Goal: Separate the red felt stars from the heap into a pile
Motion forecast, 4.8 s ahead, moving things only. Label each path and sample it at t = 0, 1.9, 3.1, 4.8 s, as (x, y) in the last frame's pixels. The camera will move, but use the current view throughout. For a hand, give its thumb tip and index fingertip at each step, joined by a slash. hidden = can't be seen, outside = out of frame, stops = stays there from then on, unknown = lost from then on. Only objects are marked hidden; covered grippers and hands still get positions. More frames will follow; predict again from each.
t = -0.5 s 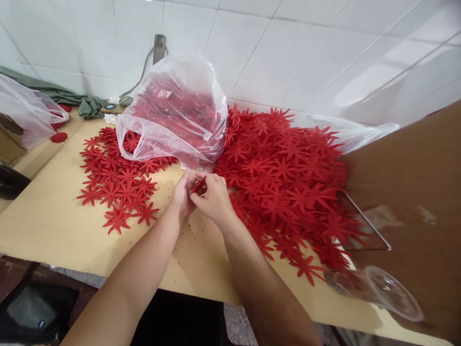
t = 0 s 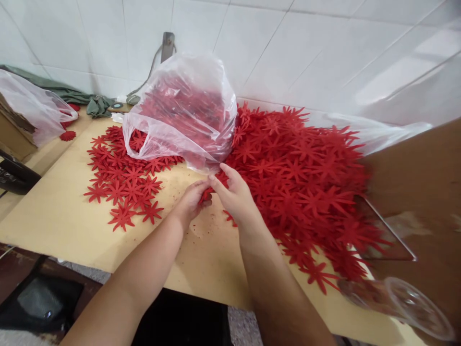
left hand: (213, 180)/(217, 183) (183, 169)/(205, 167) unknown
right hand: (207, 179)/(214, 165) (194, 170)/(194, 164) (176, 187)/(183, 171) (189, 186)/(192, 168)

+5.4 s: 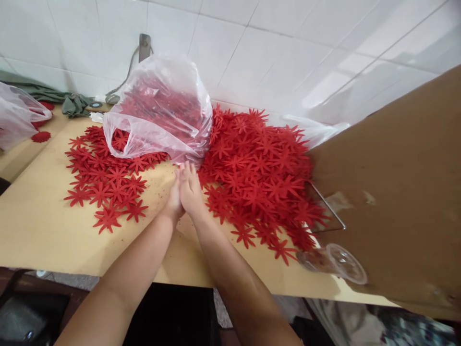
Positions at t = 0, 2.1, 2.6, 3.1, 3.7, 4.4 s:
right hand: (184, 172)/(181, 163) (154, 191)/(158, 170) (190, 166)/(184, 158) (173, 180)/(162, 188) (212, 160)/(201, 165) (297, 247)/(322, 263)

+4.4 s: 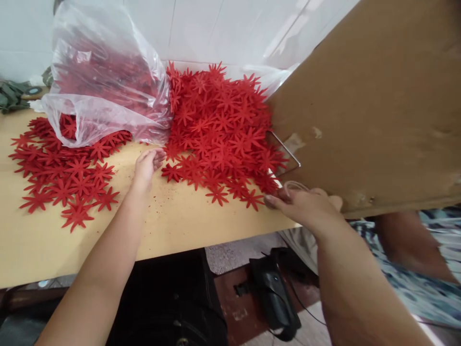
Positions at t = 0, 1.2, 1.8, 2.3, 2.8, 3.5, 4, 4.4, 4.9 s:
small stack of red felt stars: hidden hidden (163, 150) (164, 152) (167, 154) (164, 156) stops
left hand: (155, 151)/(161, 151) (136, 145)/(152, 145) (164, 156)/(163, 153) (167, 160)/(165, 155) (170, 161)/(168, 156) (163, 146)/(162, 152) (163, 147)/(164, 153) (165, 150)/(169, 154) (165, 155)/(165, 153)
right hand: (260, 195)/(281, 202) (177, 175)/(175, 169) (168, 150)/(168, 156) (167, 152)/(169, 153) (170, 153)/(171, 153) (275, 171)/(278, 171) (290, 185)/(300, 188) (180, 162)/(184, 151) (178, 145)/(178, 144)

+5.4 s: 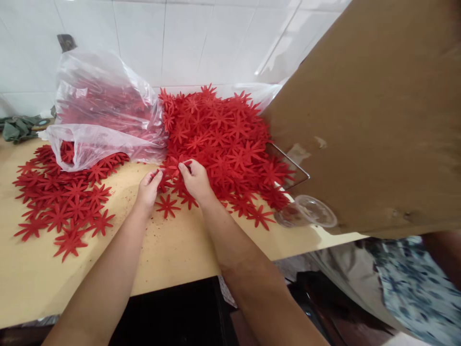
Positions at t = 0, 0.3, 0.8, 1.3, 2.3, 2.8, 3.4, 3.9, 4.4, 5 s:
small stack of red felt stars: (166, 177) (167, 175) (167, 173) (166, 181) (166, 173) (166, 178) (165, 175) (154, 174) (157, 176) (160, 176)
red felt star: hidden hidden hidden hidden hidden hidden hidden (174, 168) (176, 165) (190, 155)
left hand: (164, 171)/(164, 170) (171, 174)/(168, 172) (174, 178)/(169, 175) (168, 176)/(164, 178) (164, 173)/(163, 174) (170, 180)/(169, 176) (171, 173)/(167, 174) (156, 170)/(153, 174) (160, 173)/(157, 173) (164, 175)/(161, 176)
right hand: (178, 162)/(182, 170) (172, 166)/(174, 173) (172, 167)/(171, 173) (183, 159)/(185, 165) (165, 174)/(168, 173) (172, 168)/(172, 169) (170, 166)/(174, 176) (173, 165)/(180, 180) (174, 165)/(178, 175) (191, 157)/(183, 163)

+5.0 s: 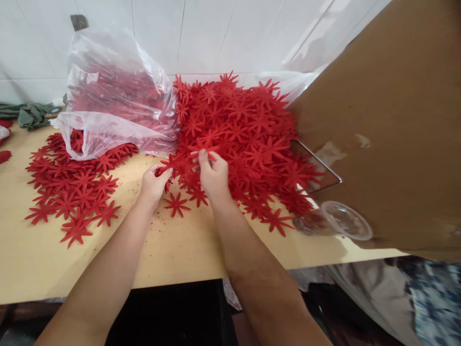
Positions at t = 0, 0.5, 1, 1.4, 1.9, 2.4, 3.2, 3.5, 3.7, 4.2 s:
red felt star: hidden hidden hidden hidden hidden (198, 157) (209, 143) (212, 145) (214, 145) hidden
left hand: (173, 169)/(170, 170) (180, 172)/(176, 172) (183, 170)/(179, 169) (178, 170)/(175, 172) (177, 172)/(173, 170) (181, 174)/(178, 169) (183, 176)/(179, 173) (181, 176)/(175, 176) (178, 175)/(173, 176) (174, 168)/(172, 172)
right hand: (204, 151)/(194, 157) (178, 166)/(179, 165) (184, 160)/(191, 175) (183, 163)/(187, 172) (196, 156)/(199, 157) (197, 153)/(200, 166) (209, 148)/(213, 167) (214, 148)/(215, 152) (218, 146)/(219, 149) (174, 172)/(175, 169)

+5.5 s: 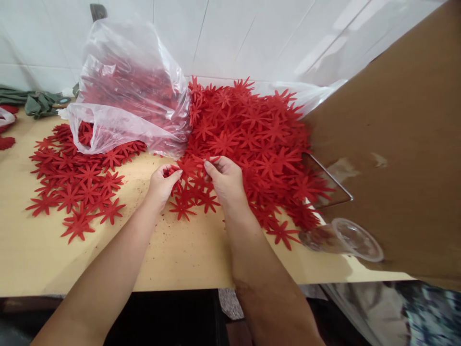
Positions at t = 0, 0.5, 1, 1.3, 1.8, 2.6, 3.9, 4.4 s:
red felt star: (194, 167) (191, 167) (196, 163) (208, 159) hidden hidden hidden hidden
left hand: (183, 171)/(179, 171) (183, 172)/(180, 171) (181, 168)/(180, 167) (180, 167)/(179, 168) (176, 173)/(175, 167) (173, 170)/(175, 166) (189, 175)/(186, 173) (189, 171)/(179, 176)
right hand: (204, 161)/(208, 162) (196, 165)/(199, 157) (199, 163)/(202, 175) (213, 158)/(214, 173) (190, 173)/(186, 169) (201, 169)/(201, 171) (195, 165)/(199, 178) (191, 166)/(194, 174)

